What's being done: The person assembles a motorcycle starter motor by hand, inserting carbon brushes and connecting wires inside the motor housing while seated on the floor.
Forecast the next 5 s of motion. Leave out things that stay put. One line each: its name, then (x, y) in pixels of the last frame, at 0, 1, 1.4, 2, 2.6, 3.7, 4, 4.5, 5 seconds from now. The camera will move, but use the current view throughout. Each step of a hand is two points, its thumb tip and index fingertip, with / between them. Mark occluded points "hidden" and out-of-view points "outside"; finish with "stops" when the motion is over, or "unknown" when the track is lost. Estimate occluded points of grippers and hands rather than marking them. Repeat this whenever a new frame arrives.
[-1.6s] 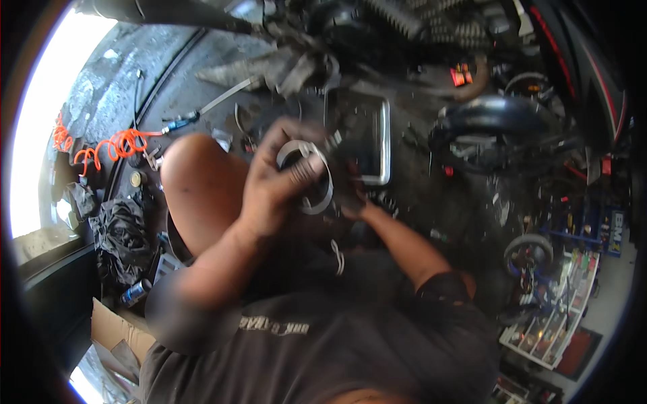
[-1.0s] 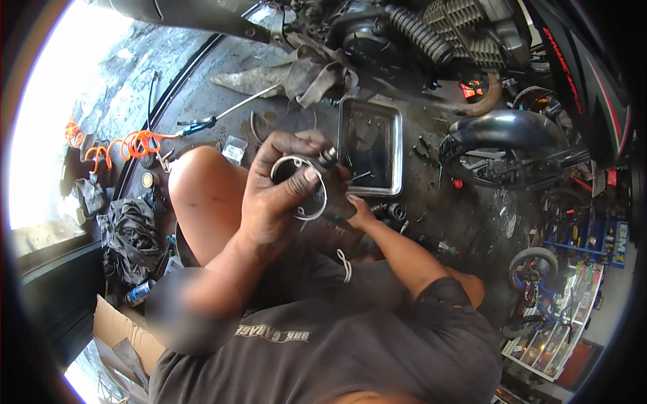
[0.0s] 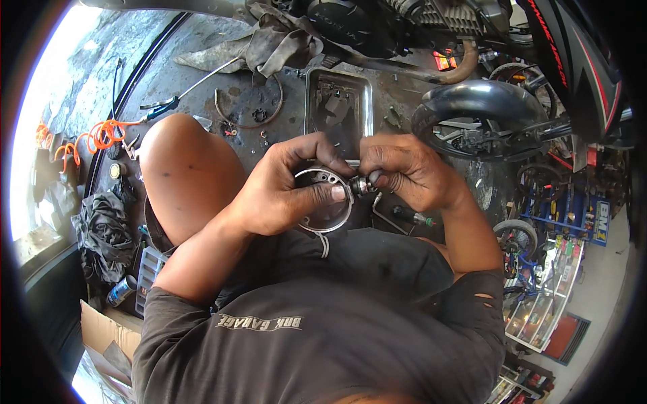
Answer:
round metal starter motor end cap: (322, 200) (331, 197) (331, 197) (327, 194) (327, 202) (329, 202) (333, 205) stops
right hand: (368, 191)/(368, 183) (380, 180)/(361, 190) (371, 181)/(363, 181) (367, 192)/(360, 176) stops

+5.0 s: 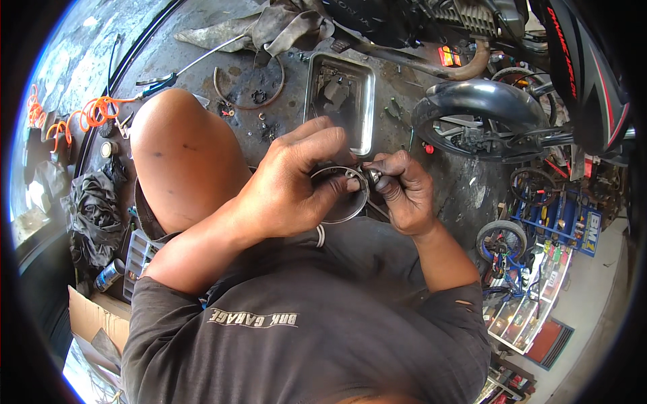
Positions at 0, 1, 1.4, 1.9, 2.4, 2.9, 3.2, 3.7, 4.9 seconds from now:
round metal starter motor end cap: (338, 194) (338, 194) (321, 158) (364, 168) (366, 179) (363, 180) (362, 175) (356, 172) (364, 172)
black Y-shaped socket wrench with chrome sockets: (380, 182) (376, 183) (406, 165) (417, 168) (425, 168) (396, 191) (396, 183) (409, 182) (435, 188)
left hand: (348, 185)/(344, 164) (342, 183)/(341, 168) (339, 149)/(329, 127) (353, 172)/(370, 133) (367, 238)/(384, 129) (353, 206)/(394, 142) (349, 202)/(382, 138) (357, 209)/(366, 132) (346, 204)/(353, 125)
right hand: (372, 183)/(366, 171) (372, 180)/(370, 180) (396, 160)/(392, 140) (392, 164)/(388, 156) (408, 169)/(401, 156) (378, 188)/(383, 174) (380, 180)/(385, 167) (387, 183)/(396, 166) (398, 187)/(412, 160)

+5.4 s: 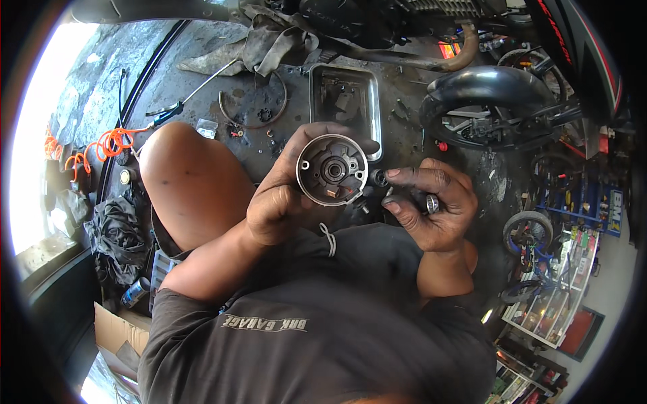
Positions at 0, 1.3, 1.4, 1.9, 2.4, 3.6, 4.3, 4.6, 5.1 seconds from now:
round metal starter motor end cap: (332, 170) (352, 188) (352, 188) (354, 185) (348, 176) (320, 171) (320, 169) (326, 172) (312, 161)
black Y-shaped socket wrench with chrome sockets: (426, 203) (427, 192) (425, 199) (390, 205) (435, 174) (367, 202) (358, 201) (368, 199) (368, 186)
left hand: (316, 201)/(347, 125) (342, 216)/(362, 147) (344, 215)/(362, 147) (356, 213)/(365, 152) (351, 216)/(340, 128) (342, 176)/(324, 141) (340, 172)/(334, 140) (344, 176)/(340, 143) (334, 163)/(324, 128)
right hand: (383, 202)/(394, 173) (393, 181)/(396, 170) (388, 188)/(391, 174) (365, 201)/(362, 179) (422, 177)/(410, 141) (374, 175)/(367, 164) (360, 172)/(355, 171) (362, 184)/(363, 185) (375, 161)/(371, 165)

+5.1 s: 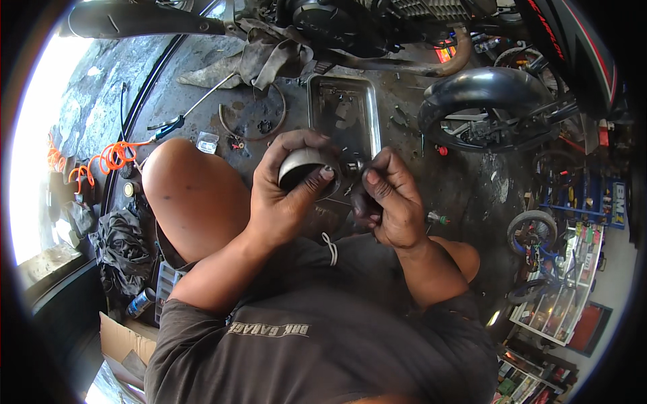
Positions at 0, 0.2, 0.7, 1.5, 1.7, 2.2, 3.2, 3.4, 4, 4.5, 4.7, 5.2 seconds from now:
round metal starter motor end cap: (308, 173) (316, 184) (304, 171) (312, 176) (314, 178) (314, 179) (324, 190) stops
black Y-shaped socket wrench with chrome sockets: (364, 195) (358, 205) (372, 180) (378, 183) (377, 183) (382, 180) (392, 181) (391, 182) (397, 183) (399, 183) (399, 179) (399, 194)
left hand: (329, 174)/(318, 140) (330, 189)/(329, 162) (327, 165)/(319, 136) (333, 172)/(327, 145) (334, 175)/(328, 148) (335, 177)/(329, 150) (346, 201)/(343, 157) (344, 199)/(341, 151) (334, 181)/(318, 152) (335, 196)/(336, 183) (334, 198)/(336, 183) (338, 201)/(338, 187)
right hand: (370, 170)/(367, 174) (367, 180)/(361, 181) (367, 176)/(366, 168) (357, 179)/(359, 176) (353, 180)/(356, 175) (362, 182)/(365, 172) (366, 197)/(363, 184) (369, 193)/(367, 178) (367, 190)/(372, 179) (372, 189)/(376, 177) (373, 185)/(375, 174) (373, 182)/(372, 176)

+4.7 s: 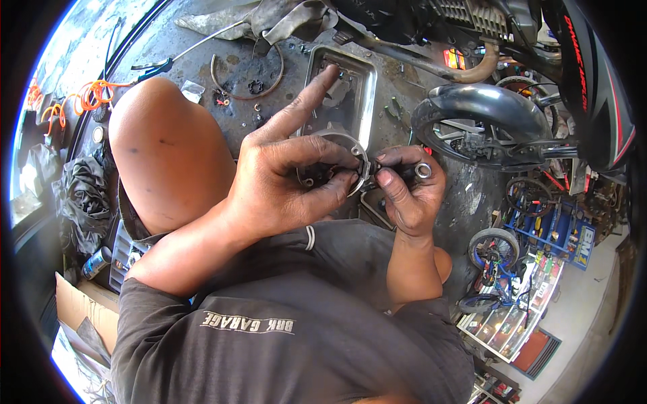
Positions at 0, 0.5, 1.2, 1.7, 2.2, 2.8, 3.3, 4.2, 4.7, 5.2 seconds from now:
round metal starter motor end cap: (334, 165) (330, 169) (330, 173) (327, 172) (328, 174) (326, 176) (324, 176) (328, 179) (333, 185) (337, 186)
black Y-shaped socket wrench with chrome sockets: (409, 174) (406, 190) (400, 181) (411, 187) (399, 186) (393, 188) (411, 188) (410, 187) (403, 197) (402, 200)
left hand: (339, 180)/(346, 164) (340, 184)/(344, 168) (342, 190)/(343, 172) (339, 187)/(343, 170) (339, 189)/(342, 171) (339, 192)/(341, 174) (337, 190)/(339, 172) (327, 192)/(334, 174) (356, 224)/(356, 164) (345, 223)/(347, 163)
right hand: (380, 173)/(385, 162) (380, 171)/(383, 164) (375, 179)/(375, 169) (380, 175)/(383, 171) (377, 184)/(381, 171) (366, 195)/(371, 169) (371, 186)/(379, 174) (371, 186)/(377, 178) (360, 203)/(371, 193) (358, 209)/(371, 187)

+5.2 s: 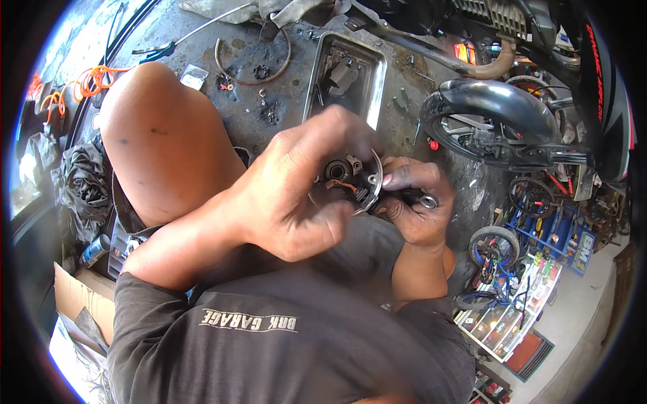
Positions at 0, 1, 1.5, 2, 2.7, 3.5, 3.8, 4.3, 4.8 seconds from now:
round metal starter motor end cap: (347, 180) (364, 168) (361, 168) (354, 162) (333, 141) (332, 148) (327, 152) (328, 150) (331, 146)
black Y-shaped socket wrench with chrome sockets: (414, 198) (416, 241) (415, 239) (411, 229) (399, 184) (390, 193) (395, 187) (390, 186) (392, 179)
left hand: (354, 220)/(359, 156) (360, 206)/(367, 190) (364, 208)/(363, 183) (361, 210)/(355, 182) (325, 162)/(342, 138) (323, 159)/(342, 137) (328, 166)/(344, 145) (328, 162)/(342, 146) (327, 168)/(342, 144)
right hand: (367, 204)/(382, 183) (383, 220)/(387, 191) (381, 219)/(385, 189) (372, 201)/(385, 183) (357, 174)/(370, 164) (368, 165)/(377, 156) (367, 166)/(375, 159) (363, 168)/(371, 154) (363, 161)/(371, 146)

